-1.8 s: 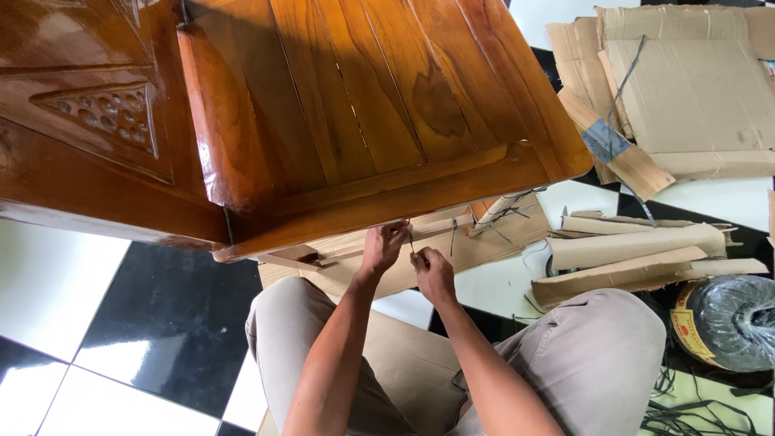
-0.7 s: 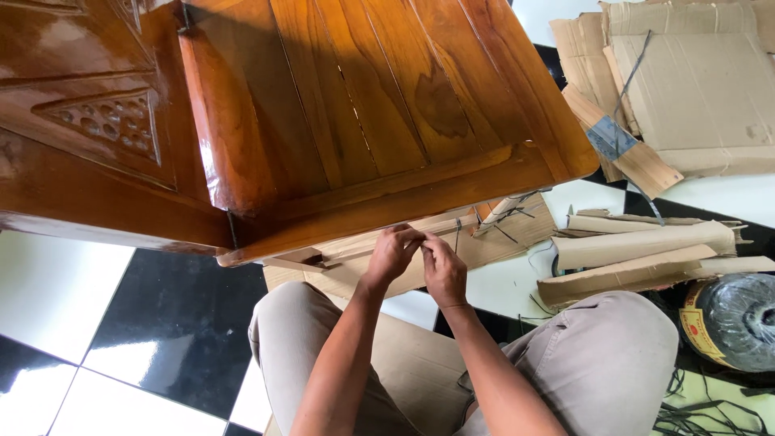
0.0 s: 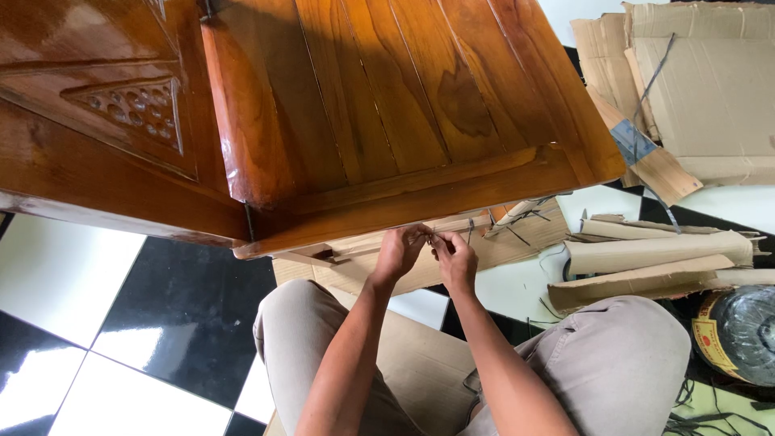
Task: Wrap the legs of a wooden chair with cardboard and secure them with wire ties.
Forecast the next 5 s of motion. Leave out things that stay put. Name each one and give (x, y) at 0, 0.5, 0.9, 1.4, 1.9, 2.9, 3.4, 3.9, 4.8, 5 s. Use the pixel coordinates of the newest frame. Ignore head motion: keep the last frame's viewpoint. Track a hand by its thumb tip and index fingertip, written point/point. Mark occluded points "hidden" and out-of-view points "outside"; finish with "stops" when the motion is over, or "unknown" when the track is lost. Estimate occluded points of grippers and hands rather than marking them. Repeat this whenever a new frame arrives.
left hand: (427, 240)/(433, 236) (425, 238)/(429, 232) (428, 239)/(428, 235) (416, 224)/(414, 223) (412, 222)/(412, 222) (421, 234)/(423, 228) (425, 235)/(428, 230) stops
right hand: (433, 238)/(435, 239) (429, 242)/(427, 245) (434, 238)/(427, 241) (434, 253)/(433, 254) (432, 257)/(431, 260) (437, 261)/(427, 234) (430, 243)/(428, 239) (430, 241)/(426, 241) (433, 235)/(433, 233) (433, 236)/(432, 233)

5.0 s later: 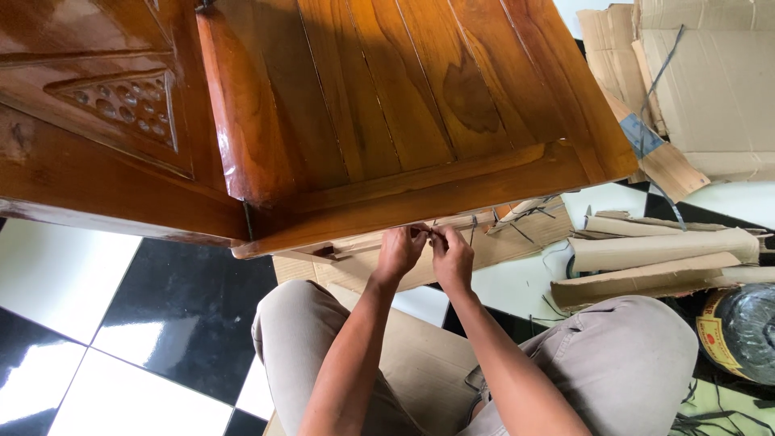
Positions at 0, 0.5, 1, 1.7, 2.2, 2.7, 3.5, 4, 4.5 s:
left hand: (424, 238)/(424, 234) (425, 237)/(426, 234) (425, 238)/(427, 233) (424, 239)/(426, 235) (423, 239)/(426, 236) (421, 236)/(423, 234) (421, 237)/(424, 233) (421, 237)/(424, 224) (502, 290)/(509, 284)
right hand: (433, 235)/(432, 232) (431, 237)/(432, 236) (427, 238)/(429, 239) (427, 237)/(424, 238) (427, 238)/(425, 236) (430, 242)/(434, 241) (432, 257)/(433, 260) (447, 283)/(448, 290) (493, 317)/(490, 318)

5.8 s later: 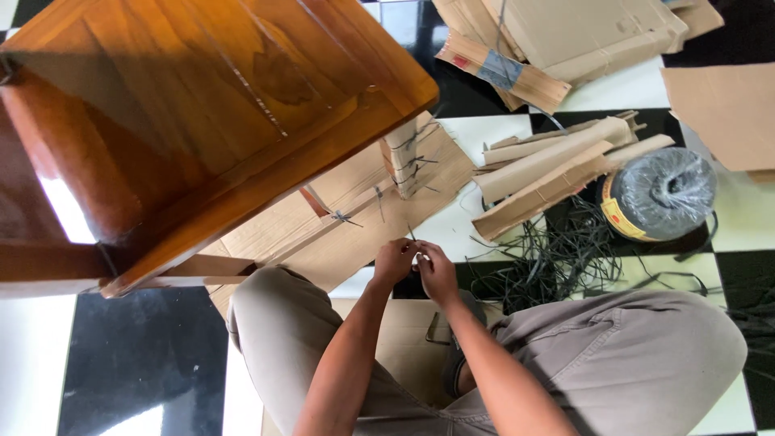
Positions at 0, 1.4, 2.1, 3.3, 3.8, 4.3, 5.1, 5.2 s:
black wire tie: (413, 243) (355, 285) (323, 269) (309, 233) hidden hidden (311, 236) (307, 236)
left hand: (419, 246)/(416, 249) (290, 235)/(289, 223) (296, 232)/(298, 243) (295, 230)/(294, 224) (294, 228)/(289, 224) (294, 227)/(292, 220) (294, 231)/(295, 232) (297, 232)/(296, 234)
right hand: (420, 254)/(414, 247) (343, 266)/(345, 274) (310, 236)/(309, 240) (301, 235)/(308, 244) (300, 212)/(300, 216) (315, 201)/(318, 207) (318, 239)/(324, 229) (311, 237)/(314, 232)

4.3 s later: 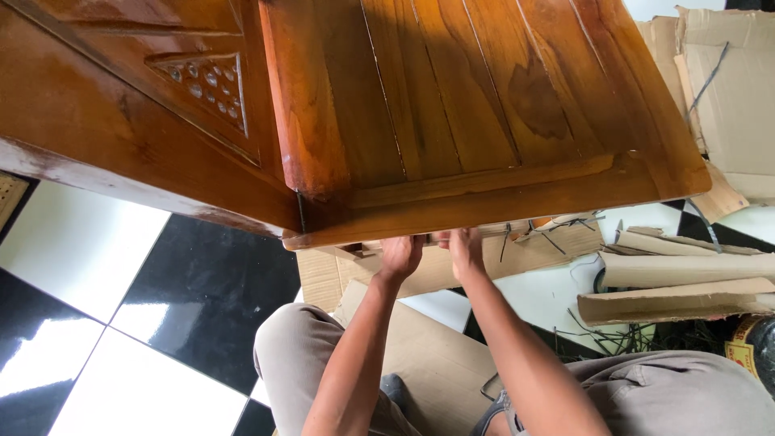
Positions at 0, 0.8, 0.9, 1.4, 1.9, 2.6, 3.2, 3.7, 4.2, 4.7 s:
left hand: (423, 233)/(422, 225) (424, 238)/(422, 238) (425, 240)/(422, 240) (425, 236)/(420, 243) (431, 242)/(432, 240) (429, 242)/(432, 240) (426, 242)/(432, 235) (425, 236)/(427, 229) (432, 236)/(430, 234) (416, 233)/(415, 231)
right hand: (452, 216)/(447, 220) (431, 251)/(438, 242) (428, 247)/(432, 243) (428, 260)/(422, 263) (437, 257)/(441, 260) (437, 243)/(433, 240) (434, 243)/(434, 242) (436, 239)/(433, 236) (437, 238)/(438, 236) (444, 256)/(438, 250)

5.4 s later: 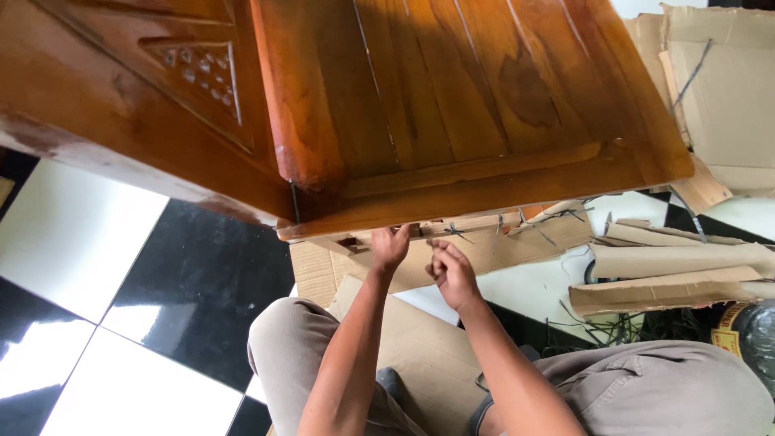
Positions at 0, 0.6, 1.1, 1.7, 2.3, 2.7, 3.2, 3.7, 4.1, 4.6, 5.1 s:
left hand: (410, 226)/(407, 236) (415, 231)/(412, 220) (414, 237)/(418, 230) (420, 237)/(417, 236) (415, 235)/(416, 234) (414, 235)/(415, 232) (415, 237)/(417, 233) (414, 235)/(416, 233) (414, 232)/(414, 233) (414, 233)/(415, 232) (428, 225)/(429, 219)
right hand: (434, 249)/(430, 239) (424, 240)/(422, 235) (422, 236)/(424, 238) (426, 237)/(426, 234) (427, 240)/(424, 236) (427, 238)/(422, 236) (426, 238)/(420, 235) (422, 237)/(421, 236) (427, 250)/(428, 249) (430, 263)/(430, 264) (458, 287)/(460, 290)

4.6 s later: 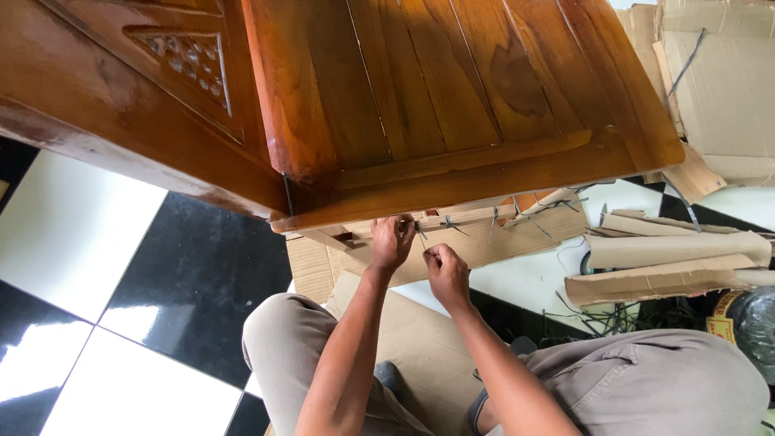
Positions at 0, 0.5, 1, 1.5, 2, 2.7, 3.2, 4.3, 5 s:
black wire tie: hidden hidden hidden hidden hidden (560, 312) (563, 322) (537, 284) (533, 282)
left hand: (411, 227)/(412, 225) (425, 218)/(426, 212) (520, 272)/(521, 269) (525, 308)/(524, 305) (522, 312)/(523, 308) (524, 310)/(524, 306) (524, 310)/(525, 306) (537, 278)/(531, 279) (501, 267)/(491, 264)
right hand: (427, 256)/(427, 257) (456, 280)/(457, 283) (506, 299)/(503, 298) (554, 318)/(556, 313) (561, 324)/(568, 310) (559, 328)/(563, 309) (551, 329)/(550, 330) (552, 281)/(546, 285) (576, 282)/(570, 293)

